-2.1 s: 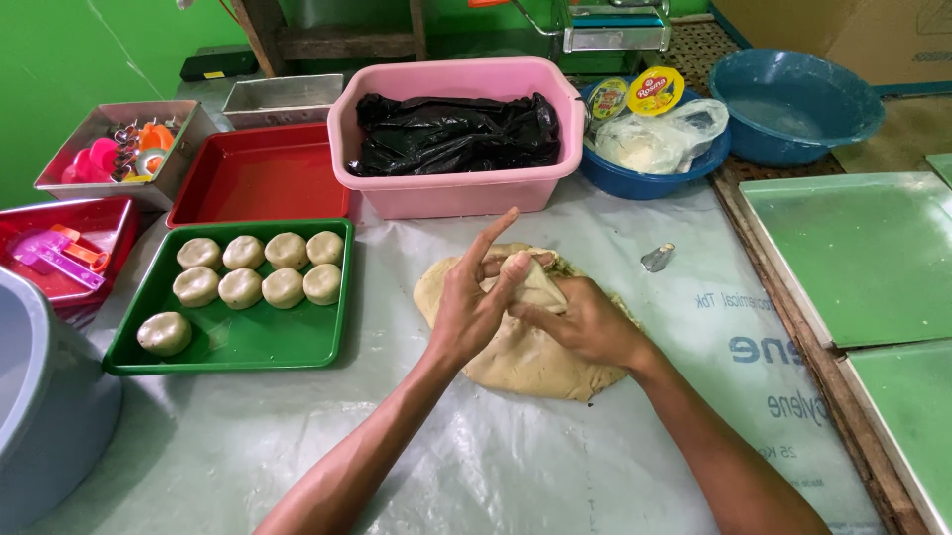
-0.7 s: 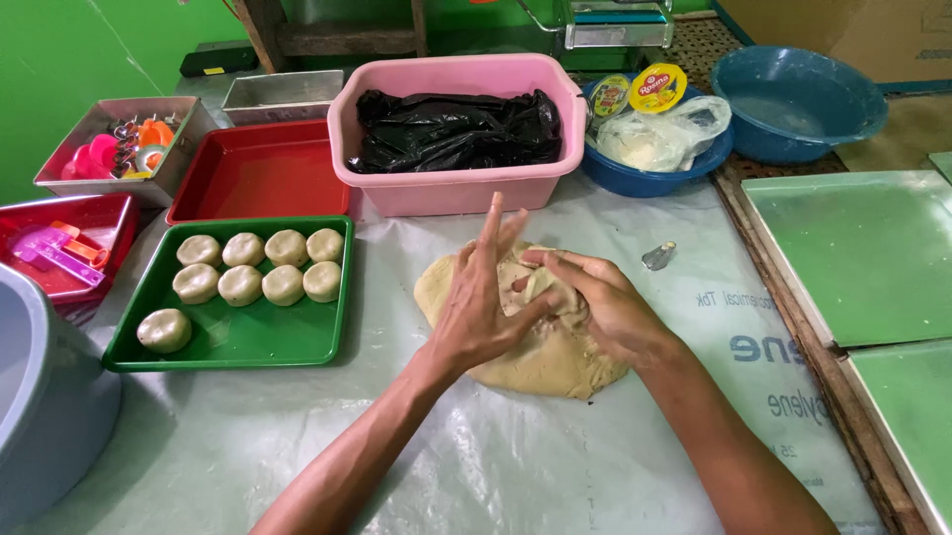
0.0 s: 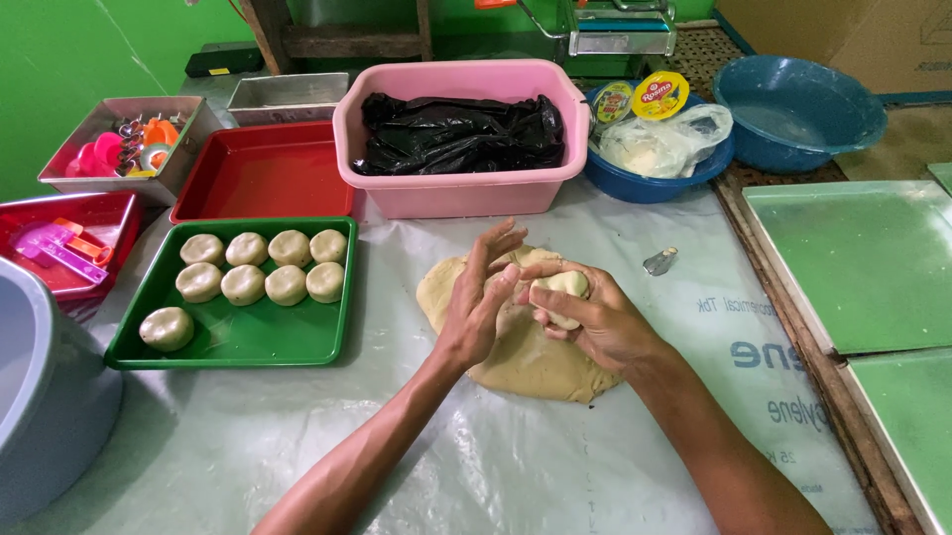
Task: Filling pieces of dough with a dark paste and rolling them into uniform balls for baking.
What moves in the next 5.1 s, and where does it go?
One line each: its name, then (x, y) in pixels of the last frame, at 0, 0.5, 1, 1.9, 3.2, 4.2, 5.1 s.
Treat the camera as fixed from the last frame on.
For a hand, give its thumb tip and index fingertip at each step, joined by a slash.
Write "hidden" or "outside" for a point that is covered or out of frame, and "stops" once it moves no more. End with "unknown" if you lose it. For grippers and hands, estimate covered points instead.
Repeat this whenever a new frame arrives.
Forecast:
small piece of pale dough: (562, 296) (615, 280) (507, 296) (491, 292) (512, 285) (492, 296) (522, 289)
left hand: (516, 268)/(513, 220) (538, 282)/(532, 229) (492, 255)/(510, 228) (514, 263)/(517, 247) (499, 248)/(520, 226) (488, 248)/(515, 251) (527, 274)/(502, 215)
right hand: (532, 292)/(524, 275) (590, 238)/(592, 300) (525, 307)/(499, 286) (527, 308)/(541, 232) (517, 304)/(503, 266) (523, 295)/(530, 263) (506, 327)/(516, 251)

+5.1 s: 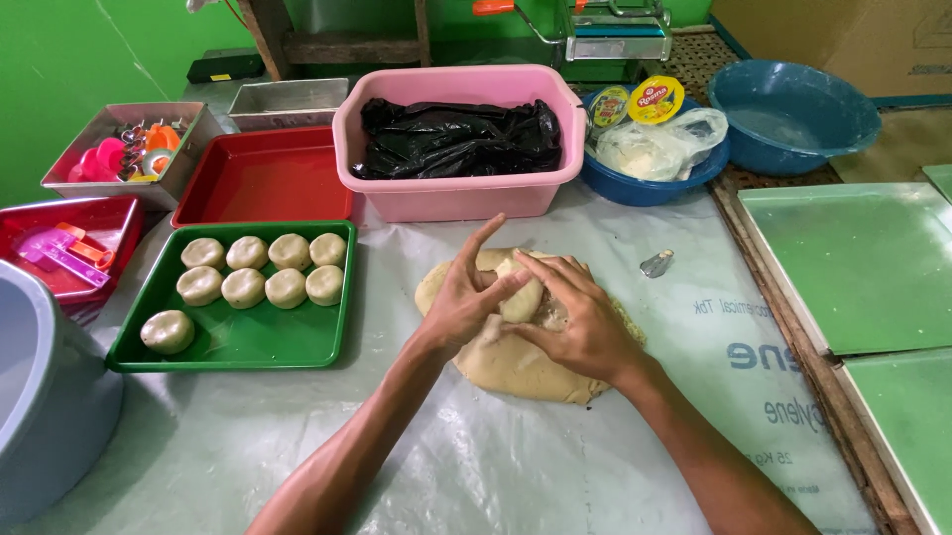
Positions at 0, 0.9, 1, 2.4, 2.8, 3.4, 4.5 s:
small piece of pale dough: (518, 291) (514, 278) (517, 279) (482, 311) (496, 331) (516, 321) (508, 314)
left hand: (523, 277)/(498, 218) (527, 289)/(502, 230) (527, 290)/(511, 229) (510, 318)/(477, 245) (520, 334)/(496, 253) (504, 297)/(528, 296) (531, 355)/(500, 264)
right hand: (502, 329)/(512, 254) (515, 317)/(520, 255) (518, 318)/(517, 259) (495, 352)/(490, 276) (491, 386)/(488, 298) (502, 335)/(507, 308) (521, 325)/(500, 281)

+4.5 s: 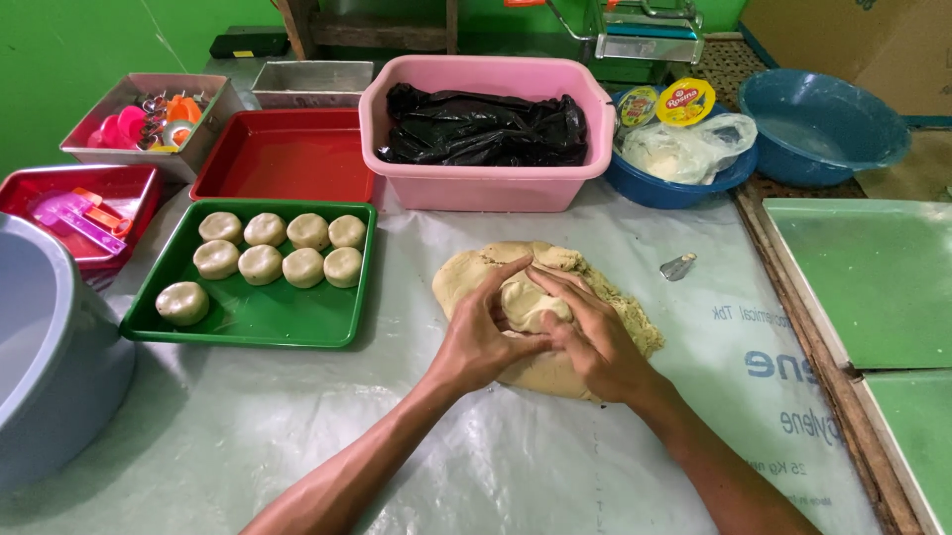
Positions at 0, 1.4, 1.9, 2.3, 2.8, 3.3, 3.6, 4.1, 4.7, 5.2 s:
small piece of pale dough: (531, 305) (531, 320) (526, 312) (532, 324) (540, 325) (531, 315) (526, 315) (536, 316) (525, 303) (511, 296)
left hand: (552, 347)/(525, 254) (568, 341)/(549, 289) (530, 305)/(518, 247) (526, 300)/(515, 271) (550, 352)/(535, 272) (538, 331)/(531, 262) (529, 331)/(513, 258) (523, 310)/(517, 261) (533, 324)/(509, 248) (525, 317)/(502, 251)
right hand: (546, 316)/(526, 271) (520, 342)/(535, 264) (526, 357)/(534, 268) (512, 352)/(524, 302) (535, 317)/(525, 302) (534, 331)/(529, 291) (527, 328)/(527, 297) (534, 317)/(537, 306) (541, 309)/(547, 292) (550, 325)/(530, 287)

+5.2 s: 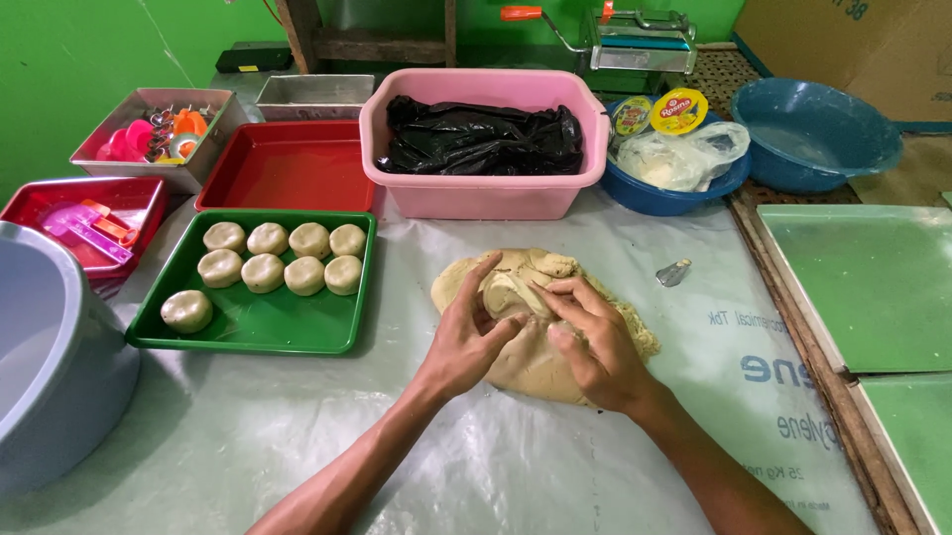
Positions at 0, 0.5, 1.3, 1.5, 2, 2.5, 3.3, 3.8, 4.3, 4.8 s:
small piece of pale dough: (510, 299) (507, 297) (533, 316) (534, 316) (524, 322) (531, 320) (593, 298) (592, 303) (619, 300) (542, 293)
left hand: (524, 319)/(502, 255) (506, 304)/(495, 263) (544, 341)/(520, 263) (544, 328)/(526, 277) (524, 312)/(513, 255) (508, 299)/(504, 265) (531, 322)/(529, 281) (535, 325)/(537, 306) (535, 324)/(538, 304) (524, 273)/(527, 275)
right hand: (548, 327)/(529, 290) (558, 322)/(548, 273) (530, 336)/(538, 294) (536, 331)/(542, 302) (522, 341)/(544, 281) (515, 349)/(516, 282) (595, 280)/(598, 260) (592, 279)/(575, 264) (633, 247)/(621, 314) (557, 306)/(536, 281)

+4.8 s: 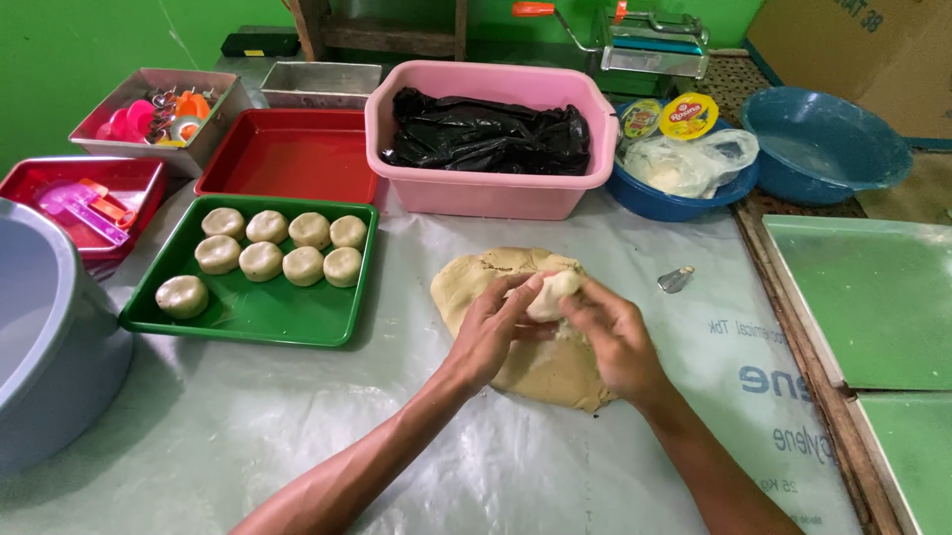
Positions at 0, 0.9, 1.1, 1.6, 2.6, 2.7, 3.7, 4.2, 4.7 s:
small piece of pale dough: (552, 296) (501, 317) (502, 322) (576, 343) (554, 298) (540, 305) (553, 331) (546, 331) (543, 348)
left hand: (535, 275)/(537, 276) (525, 278)/(534, 261) (523, 275)/(534, 266) (480, 271)/(549, 270) (548, 313)/(531, 274) (549, 310)/(538, 277) (561, 351)/(535, 280) (563, 358)/(528, 268) (568, 352)/(545, 267)
right hand: (568, 309)/(547, 283) (547, 342)/(559, 279) (548, 340)/(555, 289) (539, 345)/(540, 301) (558, 333)/(580, 256) (545, 338)/(554, 287) (542, 350)/(543, 307) (532, 351)/(538, 284) (537, 383)/(531, 306)

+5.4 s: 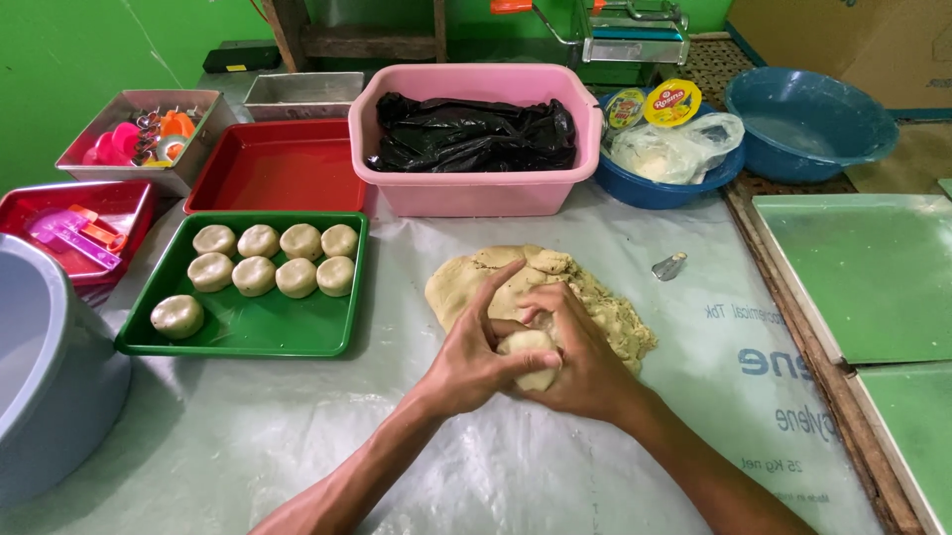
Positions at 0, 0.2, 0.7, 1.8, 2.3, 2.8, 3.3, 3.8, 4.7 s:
small piece of pale dough: (530, 358) (529, 363) (528, 358) (545, 351) (517, 326) (512, 328) (524, 334) (525, 345) (538, 314)
left hand: (553, 361)/(519, 266) (558, 361)/(515, 258) (555, 343)/(518, 270) (554, 347)/(518, 270) (523, 322)/(488, 262) (519, 325)/(484, 257) (505, 309)/(495, 262) (498, 335)/(502, 269) (539, 330)/(495, 274)
right hand: (506, 380)/(517, 307) (499, 378)/(491, 308) (494, 404)/(496, 298) (512, 361)/(521, 333) (514, 362)/(518, 299) (513, 377)/(512, 303) (530, 320)/(531, 316) (521, 337)/(522, 325) (550, 304)/(556, 286)

